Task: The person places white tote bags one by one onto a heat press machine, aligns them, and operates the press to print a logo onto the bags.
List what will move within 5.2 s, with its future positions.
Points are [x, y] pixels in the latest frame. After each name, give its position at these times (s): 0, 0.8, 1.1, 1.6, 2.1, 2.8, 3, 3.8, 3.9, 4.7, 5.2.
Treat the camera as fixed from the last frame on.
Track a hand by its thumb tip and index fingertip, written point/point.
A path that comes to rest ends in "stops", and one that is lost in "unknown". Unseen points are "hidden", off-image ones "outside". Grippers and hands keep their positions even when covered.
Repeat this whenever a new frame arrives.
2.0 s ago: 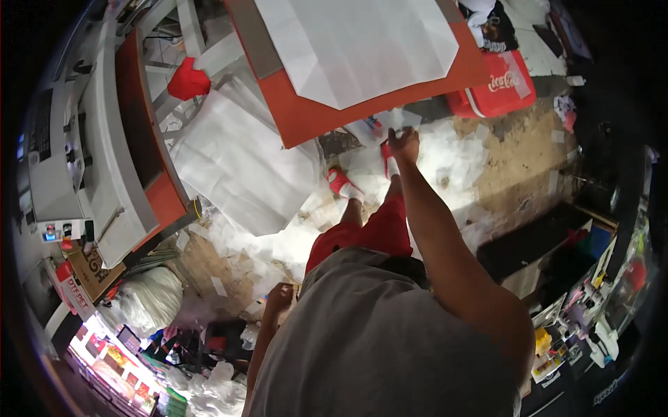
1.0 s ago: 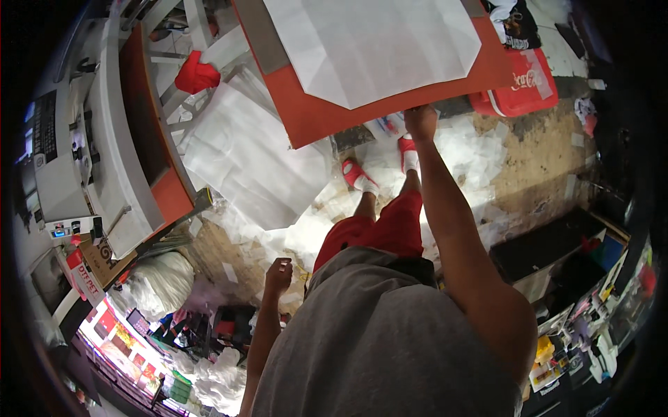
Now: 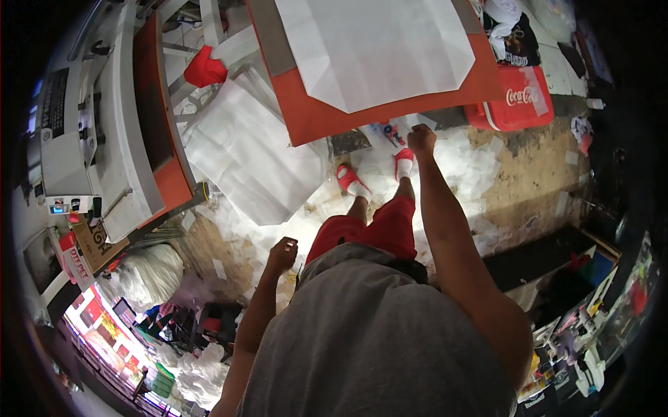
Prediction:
heat press head with control box: [92, 133] [92, 133] [92, 133] [92, 133] [92, 133] [92, 133] [92, 133] [101, 139] [103, 133] [110, 103] outside
DepED logo transfer film: [399, 131] [390, 201] [384, 65] outside outside outside outside outside outside outside hidden
left hand: [295, 245]/[294, 242] [363, 210]/[361, 190] [309, 75]/[308, 71] [297, 21]/[280, 10] [320, 44]/[310, 24] [318, 44]/[309, 24] [318, 45]/[310, 27] [117, 197]/[114, 194] [116, 194]/[112, 191] [253, 222]/[252, 218] [310, 258]/[311, 260]
right hand: [412, 131]/[412, 130] [401, 170]/[397, 164] [447, 23]/[450, 16] [412, 19]/outside [418, 17]/outside [417, 17]/outside [417, 17]/outside [532, 123]/[535, 118] [534, 129]/[538, 124] [168, 176]/[150, 163] [247, 62]/[263, 44]

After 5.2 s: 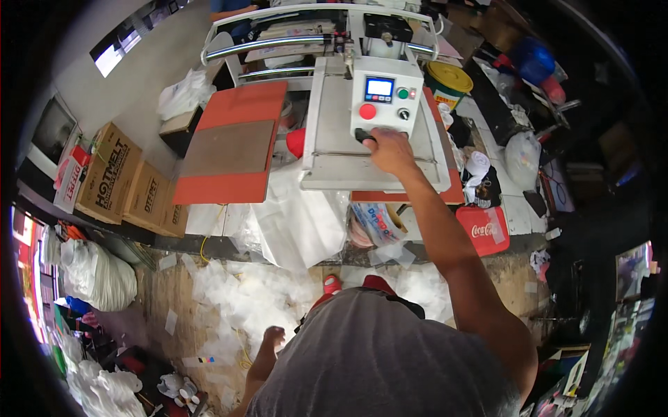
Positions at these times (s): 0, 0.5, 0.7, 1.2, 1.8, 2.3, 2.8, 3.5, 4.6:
heat press head with control box: [378, 106] [413, 111] [414, 115] [417, 121] stops
white tote bag: [301, 217] [301, 217] [301, 217] [301, 217] [301, 217] [301, 217] [296, 217] [280, 229] [195, 144]
left hand: [287, 332]/[287, 334] [286, 306]/[286, 307] [294, 338]/[296, 340] [269, 274]/[267, 276] [250, 273]/[248, 275] [257, 272]/[256, 274] [253, 297]/[251, 298] [278, 252]/[280, 244] [146, 127]/[149, 120]
right hand: [366, 141]/[372, 139] [409, 143]/[416, 141] [417, 143]/[423, 142] [377, 214]/[380, 204] [346, 242]/[361, 241] [338, 244]/[355, 239] [338, 240]/[352, 236] [284, 285]/[283, 272] [219, 98]/[227, 98]

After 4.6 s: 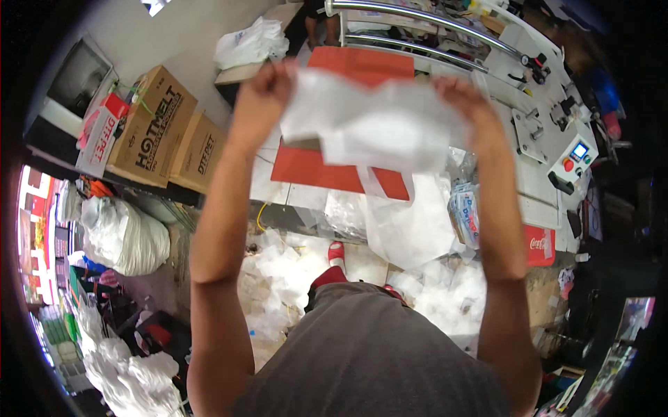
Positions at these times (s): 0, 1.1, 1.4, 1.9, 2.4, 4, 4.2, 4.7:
white tote bag: [374, 123] [349, 126] [348, 126] [349, 127] [346, 127] [351, 131] stops
left hand: [288, 75]/[290, 64] [301, 152]/[299, 137] [299, 154]/[297, 140] [299, 155]/[298, 144] [299, 151]/[295, 141] [293, 154]/[289, 159] [289, 154]/[286, 159] [295, 157]/[289, 161]
right hand: [443, 83]/[437, 81] [397, 147]/[400, 141] [397, 150]/[399, 143] [398, 152]/[398, 146] [384, 140]/[386, 127] [389, 167]/[401, 171] [390, 168]/[397, 175] [397, 173]/[401, 176]

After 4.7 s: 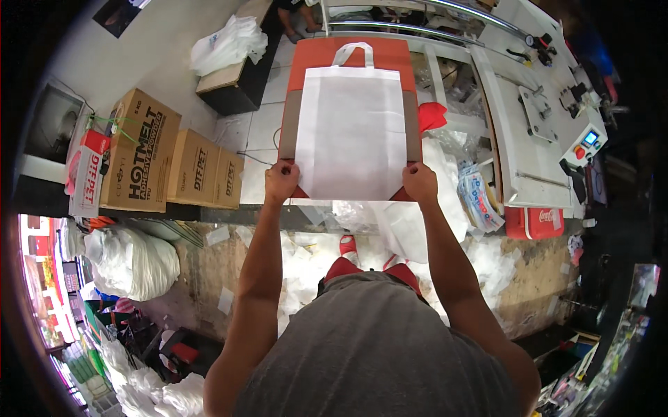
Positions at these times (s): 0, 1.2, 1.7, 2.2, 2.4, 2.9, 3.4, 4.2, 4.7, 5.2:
DepED logo transfer film: hidden [486, 225] [465, 240] [425, 265] [399, 218] [354, 120] stops
left hand: [295, 166]/[290, 169] [286, 294]/[281, 297] [322, 278]/[316, 281] [414, 257]/[418, 242] [365, 204]/[365, 195] [313, 112]/[305, 105] [325, 145]/[317, 125] [321, 145]/[314, 124] [322, 142]/[313, 122] [255, 230]/[254, 227]
right hand: [406, 169]/[410, 172] [484, 236]/[483, 240] [493, 222]/[498, 221] [444, 241]/[444, 243] [436, 187]/[438, 188] [381, 142]/[393, 123] [375, 154]/[386, 134] [373, 154]/[385, 133] [375, 150]/[385, 130] [549, 164]/[550, 166]

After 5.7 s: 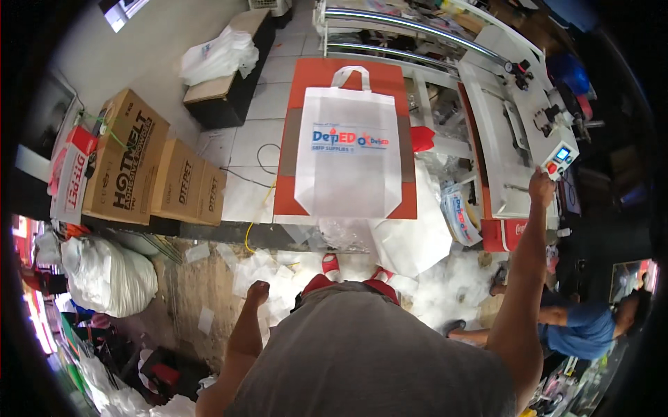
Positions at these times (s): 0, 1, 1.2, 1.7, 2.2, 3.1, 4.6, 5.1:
heat press head with control box: [524, 141] [383, 115] [358, 110] [352, 108] stops
white tote bag: [415, 224] [415, 224] [415, 224] [415, 224] [415, 224] [415, 224] [410, 229] [474, 254]
left hand: [265, 288]/[264, 291] [341, 336]/[340, 335] [354, 352]/[354, 352] [374, 362]/[373, 363] [380, 319]/[379, 319] [517, 168]/[514, 164] [418, 264]/[411, 266] [456, 278]/[440, 264]
right hand: [537, 167]/[540, 177] [408, 157]/[406, 152] [380, 152]/[377, 145] [453, 252]/[450, 248] [514, 236]/[513, 235] [519, 181]/[524, 174] [448, 261]/[450, 244] [502, 240]/[498, 228]

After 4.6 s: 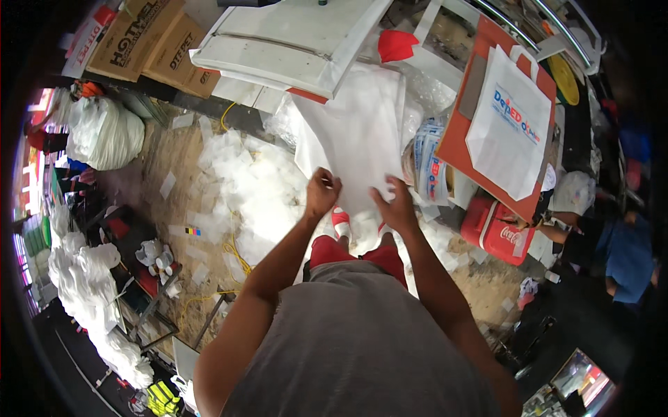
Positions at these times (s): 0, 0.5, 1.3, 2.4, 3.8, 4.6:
white tote bag: [353, 141] [406, 199] [542, 86] [491, 121] [492, 122] [492, 135]
left hand: [339, 180]/[330, 178] [361, 212]/[358, 190] [500, 68]/[508, 55] [494, 116]/[498, 96] [455, 127]/[445, 116] [309, 273]/[304, 273]
right hand: [373, 193]/[389, 177] [447, 195]/[449, 178] [573, 148]/[573, 139] [508, 129]/[515, 116] [523, 175]/[524, 174] [431, 190]/[443, 191]

